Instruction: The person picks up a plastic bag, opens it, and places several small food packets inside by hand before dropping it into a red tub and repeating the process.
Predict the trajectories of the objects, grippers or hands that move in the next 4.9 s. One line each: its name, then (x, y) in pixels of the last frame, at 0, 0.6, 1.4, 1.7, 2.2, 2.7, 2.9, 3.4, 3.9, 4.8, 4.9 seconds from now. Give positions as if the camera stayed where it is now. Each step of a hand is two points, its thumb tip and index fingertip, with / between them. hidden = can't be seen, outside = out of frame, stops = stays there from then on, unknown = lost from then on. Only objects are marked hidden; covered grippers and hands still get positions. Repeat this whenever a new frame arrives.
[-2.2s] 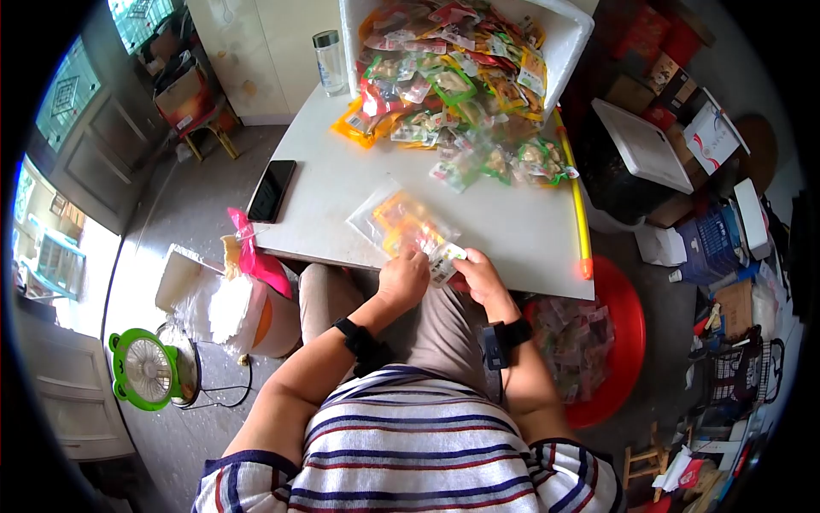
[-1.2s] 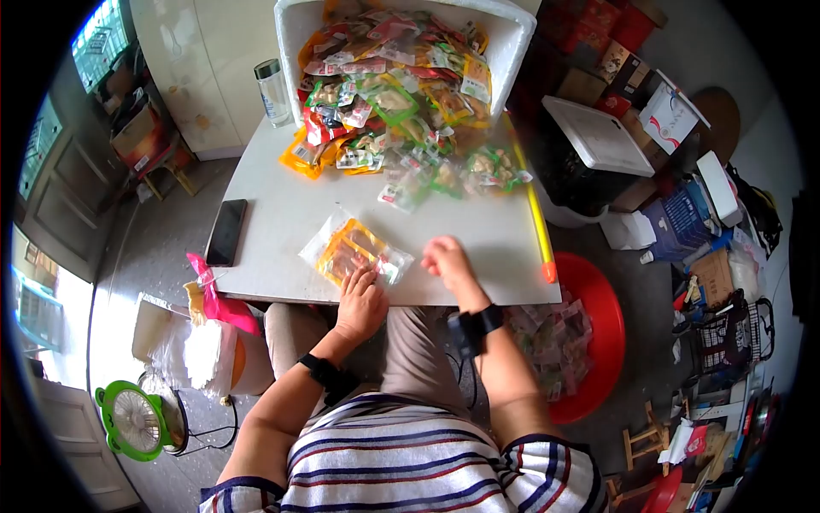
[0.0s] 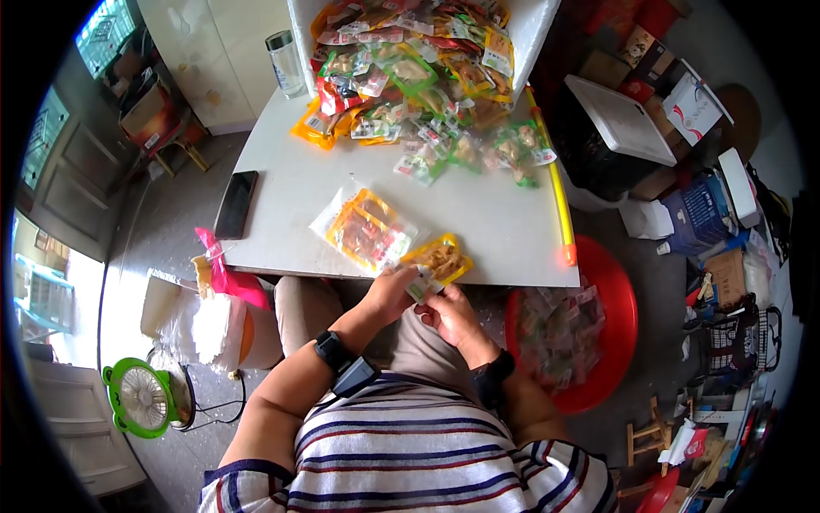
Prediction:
clear plastic bag: (364, 228) (364, 228) (360, 227) (361, 227) (364, 232) (366, 229) (367, 230) (367, 230) (413, 295) (579, 346) (571, 352)
yellow snack packet: (434, 263) (448, 308) (442, 273) (437, 270) (395, 243) (381, 232) (377, 234) (373, 233) (405, 297) (569, 347) (563, 353)
left hand: (416, 269)/(426, 261) (419, 326)/(439, 317) (389, 263)/(388, 262) (391, 264)/(389, 261) (396, 273)/(397, 263) (396, 278)/(397, 267) (394, 288)/(395, 270) (373, 269)/(377, 260) (380, 265)/(388, 257) (332, 315)/(332, 307) (333, 316)/(332, 307)
right hand: (427, 293)/(424, 286) (490, 294)/(456, 300) (465, 291)/(461, 279) (460, 291)/(455, 278) (416, 259)/(408, 256) (404, 261)/(399, 262) (413, 261)/(410, 260) (427, 247)/(427, 242) (456, 286)/(464, 270) (573, 346)/(572, 347) (567, 347)/(567, 351)

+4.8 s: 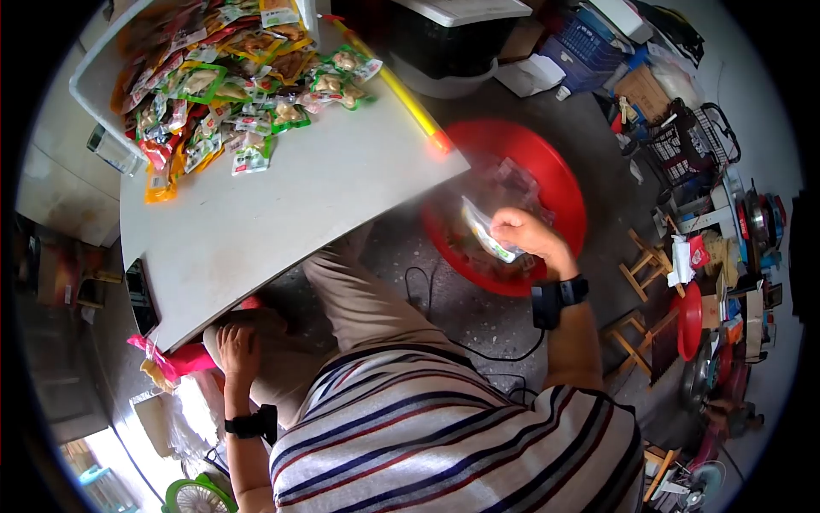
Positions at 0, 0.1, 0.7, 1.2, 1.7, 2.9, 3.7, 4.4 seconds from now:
clear plastic bag: (487, 231) (491, 239) (526, 197) hidden hidden hidden hidden hidden
yellow snack packet: (487, 235) (491, 243) (523, 197) hidden hidden hidden hidden hidden
clear plastic bag: hidden hidden hidden hidden hidden (180, 430) (190, 290) (225, 264)
left hand: (255, 338)/(250, 330) (256, 338)/(250, 330) (256, 341)/(251, 331) (256, 340)/(251, 331) (239, 341)/(233, 333) (184, 422)/(189, 423) (144, 335)/(148, 332) (191, 295)/(196, 294)
right hand: (489, 232)/(491, 233) (491, 234)/(493, 237) (550, 197)/(549, 198) (558, 241)/(559, 240) (411, 222)/(412, 219) (331, 285)/(328, 280) (260, 263)/(255, 272) (263, 220)/(265, 223)

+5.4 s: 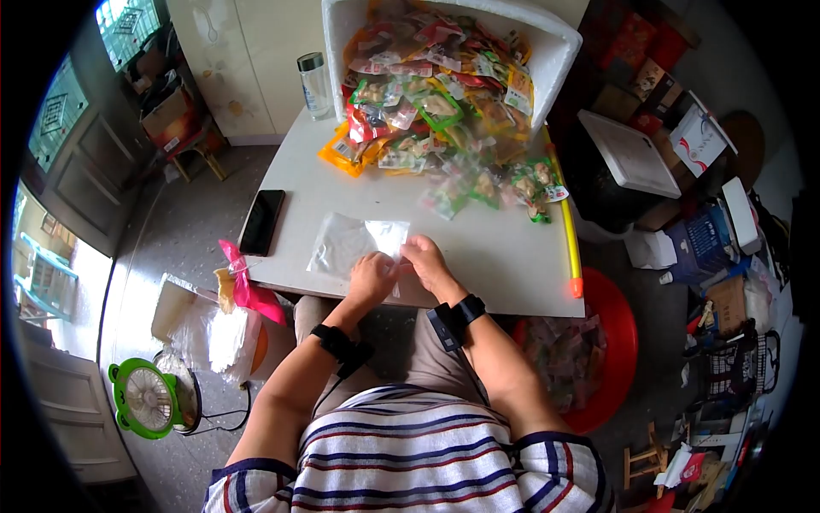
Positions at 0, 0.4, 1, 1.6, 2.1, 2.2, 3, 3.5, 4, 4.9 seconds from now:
clear plastic bag: (359, 249) (363, 248) (365, 244) (365, 245) (365, 243) (367, 244) (369, 249) (376, 254) stops
green snack packet: (525, 183) (525, 183) (525, 183) (525, 183) (524, 182) (526, 185) (444, 264) (434, 259) (410, 261) (383, 251)
left hand: (397, 268)/(390, 265) (381, 256)/(383, 258) (393, 267)/(390, 267) (393, 267)/(390, 268) (394, 269)/(390, 270) (396, 269)/(393, 268) (400, 273)/(397, 273) (412, 279)/(410, 274) (413, 283)/(415, 276) (407, 285)/(407, 278)
right hand: (401, 246)/(401, 244) (414, 242)/(414, 237) (431, 204)/(433, 201) (465, 231)/(470, 224) (521, 197)/(522, 195) (527, 198)/(528, 199) (471, 266)/(464, 258) (454, 262)/(450, 256) (428, 275)/(423, 278) (466, 234)/(468, 230)

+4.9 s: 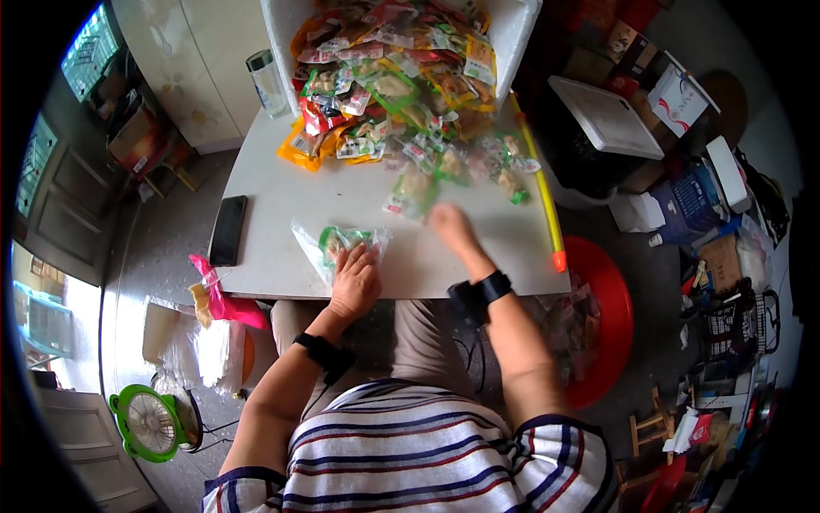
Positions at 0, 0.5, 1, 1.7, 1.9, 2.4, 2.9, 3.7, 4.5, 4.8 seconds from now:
clear plastic bag: (341, 251) (338, 251) (335, 252) (340, 257) (337, 256) (334, 254) (333, 256) (340, 260) (327, 261) (325, 259)
green snack packet: (348, 244) (348, 244) (348, 244) (348, 244) (348, 244) (348, 244) (348, 244) (348, 244) (333, 254) (331, 253)
green snack packet: (511, 185) (505, 177) (463, 222) (427, 298) (430, 282) (421, 269) (405, 254) (361, 271) (337, 271) (334, 269)
left hand: (376, 278)/(374, 272) (375, 280)/(373, 273) (382, 282)/(377, 268) (407, 311)/(407, 304) (390, 284)/(379, 275) (373, 276)/(369, 278) (370, 270)/(365, 272) (376, 288)/(369, 292) (363, 311)/(363, 296) (349, 305)/(354, 292)
right hand: (434, 217)/(436, 213) (506, 195)/(511, 186) (470, 246)/(466, 240) (453, 295)/(443, 284) (460, 282)/(452, 271) (444, 274)/(436, 264) (424, 261)/(418, 251) (394, 275)/(393, 279) (397, 261)/(394, 246) (394, 258)/(386, 252)

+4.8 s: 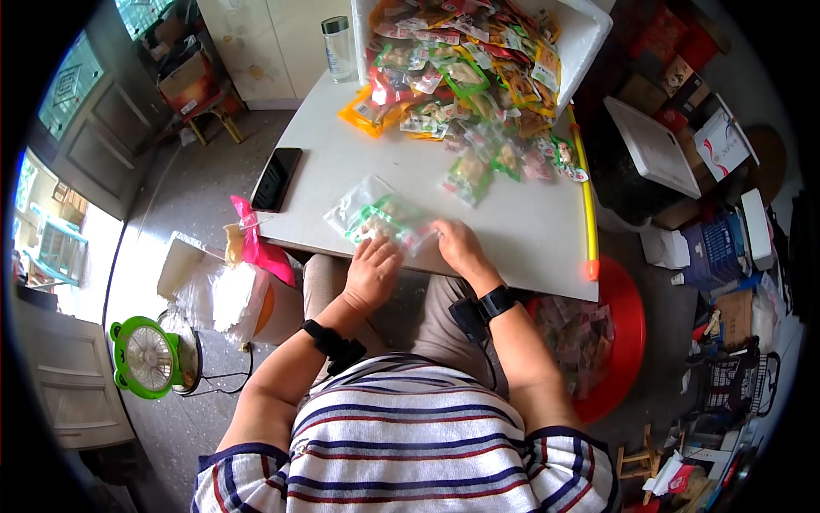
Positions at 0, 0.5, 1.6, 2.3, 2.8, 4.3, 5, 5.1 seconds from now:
clear plastic bag: (378, 218) (400, 224) (579, 320) (587, 369) hidden hidden hidden hidden
green snack packet: (386, 213) (396, 233) (616, 328) (588, 365) hidden hidden hidden hidden
green snack packet: (387, 228) (387, 242) (552, 316) (574, 371) hidden hidden hidden hidden
left hand: (393, 268)/(401, 255) (364, 206)/(372, 194) (350, 289)/(356, 276) (335, 287)/(337, 275) (336, 287)/(338, 274) (237, 305)/(233, 304) (230, 311)/(233, 314) (222, 312)/(224, 313)
right hand: (444, 232)/(437, 224) (456, 189)/(455, 189) (589, 332)/(587, 326) (599, 374)/(597, 375) (588, 403)/(586, 406) (474, 308)/(475, 304) (454, 311)/(454, 304) (454, 306)/(453, 300)

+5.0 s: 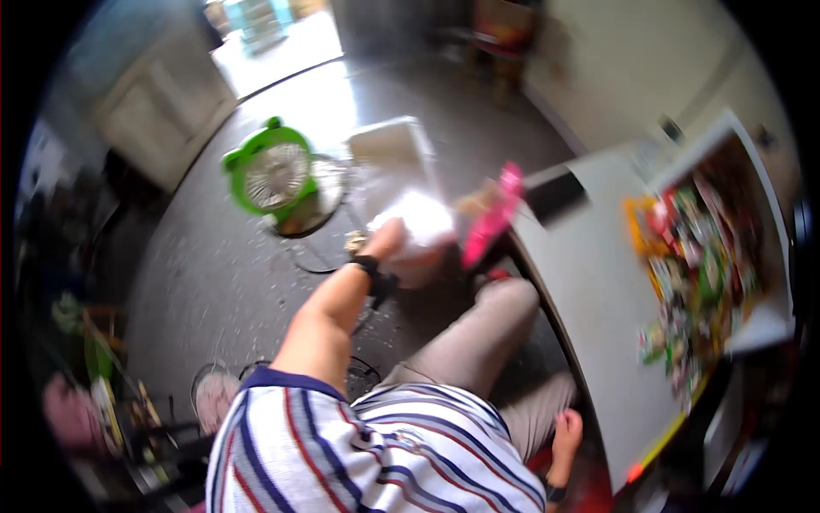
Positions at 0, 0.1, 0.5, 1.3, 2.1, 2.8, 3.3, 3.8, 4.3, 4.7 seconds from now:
clear plastic bag: (407, 218) (404, 220) (428, 231) (585, 370) (608, 326) (606, 321) (600, 313) (602, 316) (619, 308) (616, 307)
left hand: (401, 231)/(399, 234) (401, 228)/(399, 229) (424, 228)/(424, 224) (588, 321)/(586, 316) (600, 333)/(607, 322) (609, 369)/(598, 362) (604, 344)/(596, 340) (601, 348)/(598, 342) (600, 335)/(615, 324) (595, 339)/(600, 333)
right hand: (560, 417)/(564, 412) (559, 412)/(562, 407) (557, 397)/(563, 391) (617, 392)/(616, 384) (620, 358)/(623, 354) (616, 356)/(619, 349) (615, 350)/(620, 345) (617, 352)/(619, 347) (612, 349)/(615, 346) (641, 343)/(649, 339)

